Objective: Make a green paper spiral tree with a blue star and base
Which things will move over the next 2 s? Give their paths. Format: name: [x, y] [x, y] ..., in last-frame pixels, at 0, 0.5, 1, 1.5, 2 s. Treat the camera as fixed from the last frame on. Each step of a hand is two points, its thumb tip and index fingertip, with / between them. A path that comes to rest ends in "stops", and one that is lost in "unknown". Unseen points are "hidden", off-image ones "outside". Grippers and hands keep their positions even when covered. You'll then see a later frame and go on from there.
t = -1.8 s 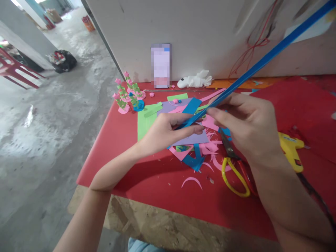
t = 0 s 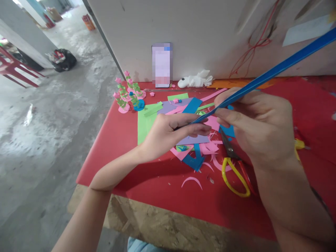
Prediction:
long blue paper strip: [257, 83] [256, 71] [255, 76] [262, 69] [265, 83]
left hand: [207, 125]/[210, 126] [203, 126]/[206, 121] [202, 122]/[206, 125] [201, 117]/[204, 121] [203, 118]/[203, 119]
right hand: [213, 109]/[212, 102] [215, 102]/[216, 104] [218, 100]/[219, 101] [196, 116]/[199, 111] [209, 106]/[216, 101]

